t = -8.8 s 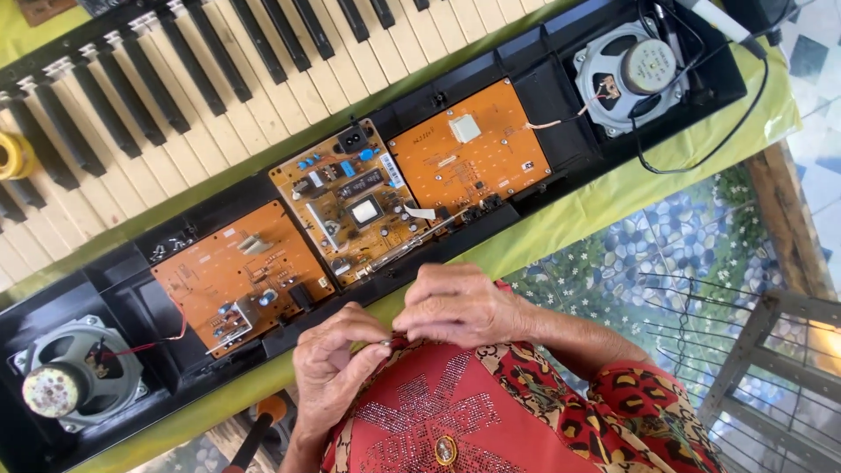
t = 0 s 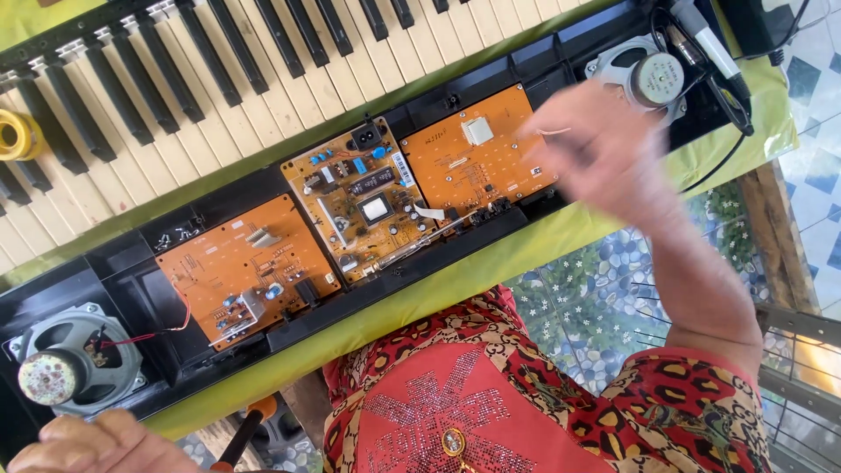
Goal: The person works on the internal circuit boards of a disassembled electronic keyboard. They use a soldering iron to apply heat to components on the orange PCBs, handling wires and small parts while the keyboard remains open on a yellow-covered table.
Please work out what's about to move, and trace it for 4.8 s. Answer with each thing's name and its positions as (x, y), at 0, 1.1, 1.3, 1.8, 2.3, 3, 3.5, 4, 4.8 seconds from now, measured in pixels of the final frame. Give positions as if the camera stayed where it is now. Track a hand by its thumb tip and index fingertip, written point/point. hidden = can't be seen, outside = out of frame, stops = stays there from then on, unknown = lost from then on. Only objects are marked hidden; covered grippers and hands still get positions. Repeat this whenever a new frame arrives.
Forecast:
clear-handled screwdriver with brass cap: (413, 248) (405, 250) (386, 241) (298, 296) (262, 300) (283, 326) (299, 317) (301, 312) (315, 308)
small metal screw: hidden (142, 423) (214, 377) (316, 328) (300, 329) hidden hidden hidden hidden
right hand: (532, 134)/(532, 125) (453, 228)/(455, 213) (441, 235)/(442, 236) (330, 292)/(303, 270) (256, 315)/(209, 310) (233, 329)/(212, 335) (263, 315)/(243, 313) (265, 296)/(248, 304) (281, 289)/(285, 292)

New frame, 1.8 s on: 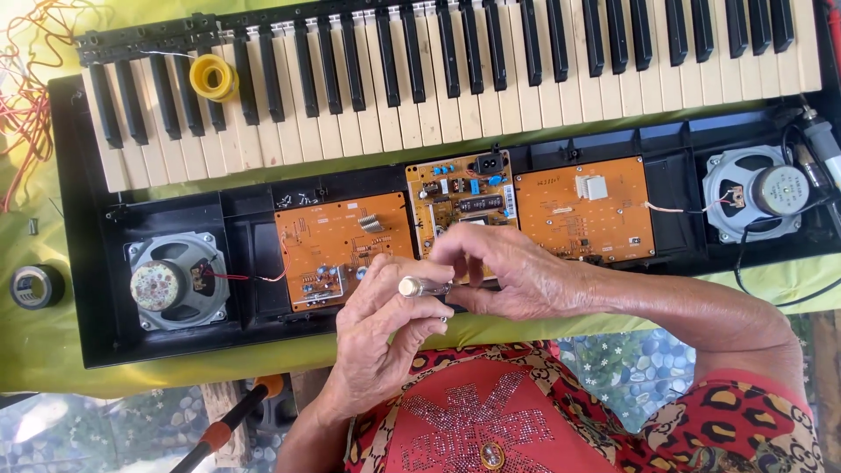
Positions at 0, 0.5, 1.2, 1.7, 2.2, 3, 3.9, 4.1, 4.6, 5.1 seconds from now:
clear-handled screwdriver with brass cap: (426, 286) (422, 278) (425, 307) (425, 305) (430, 301) (430, 302) (446, 310) (446, 301) (462, 270) (456, 260)
left hand: (441, 318)/(448, 310) (431, 316)/(445, 301) (378, 293)/(383, 297) (384, 285)/(394, 293) (397, 283)/(399, 283) (404, 287)/(407, 286) (410, 292)/(412, 291) (401, 292)/(407, 292) (432, 302)/(427, 288) (434, 293)/(428, 283)
right hand: (445, 293)/(434, 266) (436, 288)/(395, 271) (388, 296)/(372, 294) (401, 293)/(383, 286) (411, 277)/(389, 279) (411, 276)/(409, 280) (421, 299)/(409, 292) (421, 299)/(416, 293) (431, 296)/(430, 285) (430, 285)/(432, 283)

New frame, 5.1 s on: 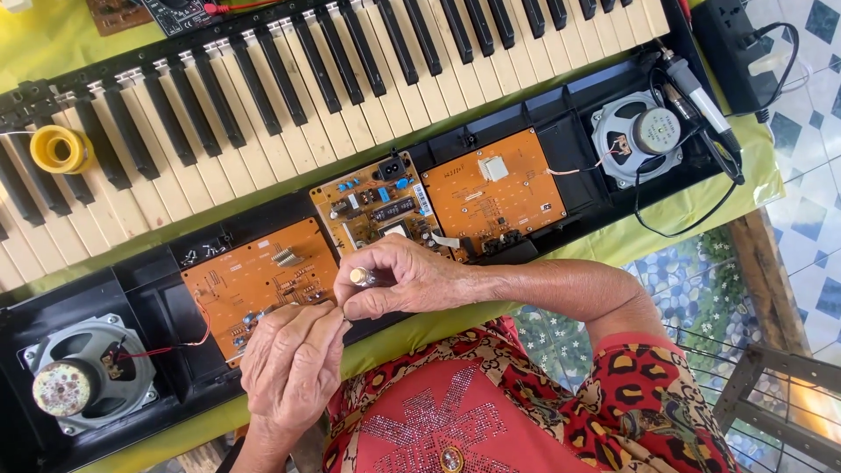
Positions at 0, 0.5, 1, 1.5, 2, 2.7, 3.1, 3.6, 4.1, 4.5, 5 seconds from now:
clear-handled screwdriver with brass cap: (368, 276) (362, 266) (375, 269) (365, 269) (365, 282) (363, 328) (354, 330) (358, 340) (365, 341) (355, 290) (352, 277)
left hand: (348, 318)/(340, 311) (349, 301)/(338, 301) (347, 297)/(336, 294) (343, 298)/(329, 291) (323, 295)/(326, 293) (336, 308)/(339, 305) (331, 304)/(330, 302) (331, 318)/(331, 315) (333, 321)/(340, 330) (326, 324)/(323, 320) (322, 340)/(325, 335)
right hand: (343, 311)/(347, 307) (342, 304)/(342, 299) (339, 297)/(342, 292) (335, 288)/(343, 292) (335, 294)/(340, 298) (339, 312)/(326, 306) (326, 308)/(313, 307) (317, 331)/(307, 326) (335, 327)/(333, 326) (369, 285)/(355, 295) (360, 282)/(358, 278)

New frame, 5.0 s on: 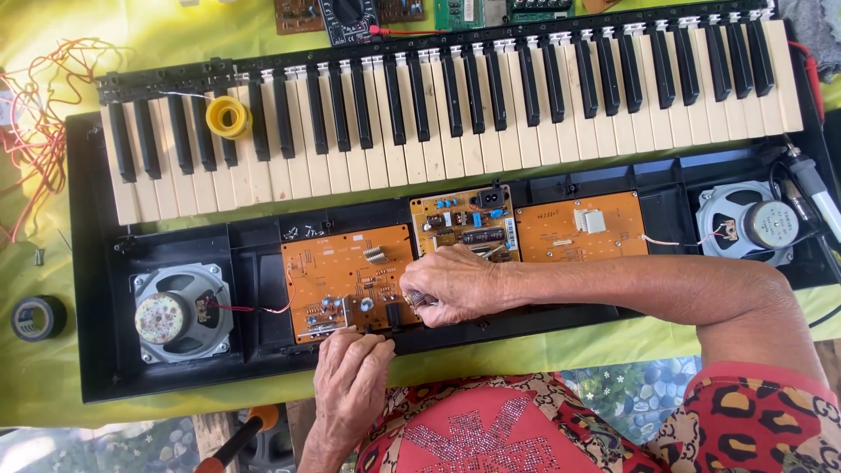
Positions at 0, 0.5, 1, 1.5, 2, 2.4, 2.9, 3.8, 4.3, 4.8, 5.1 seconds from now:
clear-handled screwdriver with brass cap: (420, 297) (412, 329) (416, 353) (415, 362) (418, 320) (418, 302) (417, 328) (411, 344) (418, 325) (415, 344) (420, 326)
right hand: (428, 304)/(427, 300) (400, 331)/(387, 342) (389, 346)/(380, 337) (389, 346)/(379, 347) (396, 337)/(397, 341) (402, 328)/(406, 334) (390, 338)/(395, 337) (385, 345)/(376, 340) (390, 351)/(393, 346) (387, 350)/(391, 347) (393, 341)/(399, 342)

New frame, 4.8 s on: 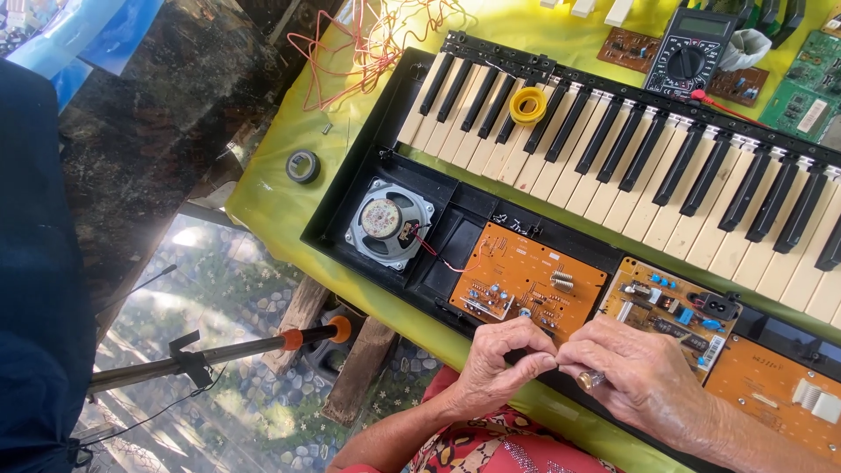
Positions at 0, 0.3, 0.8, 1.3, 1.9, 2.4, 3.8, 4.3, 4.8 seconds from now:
clear-handled screwdriver with brass cap: (591, 378) (599, 367) (604, 363) (618, 342) (622, 335) (615, 335) (559, 359) stops
left hand: (557, 356)/(556, 358) (561, 356)/(557, 356) (560, 354)/(558, 350) (542, 359)/(553, 355) (533, 365)/(546, 359) (525, 367)/(537, 361) (522, 370)/(532, 364) (526, 373)/(531, 365) (536, 372)/(540, 367)
right hand: (563, 364)/(561, 364) (564, 361)/(568, 366) (568, 361)/(570, 365) (587, 360)/(587, 362) (594, 355)/(592, 358) (589, 353)/(585, 353) (563, 342)/(570, 350) (573, 352)/(570, 351) (580, 361)/(568, 352)

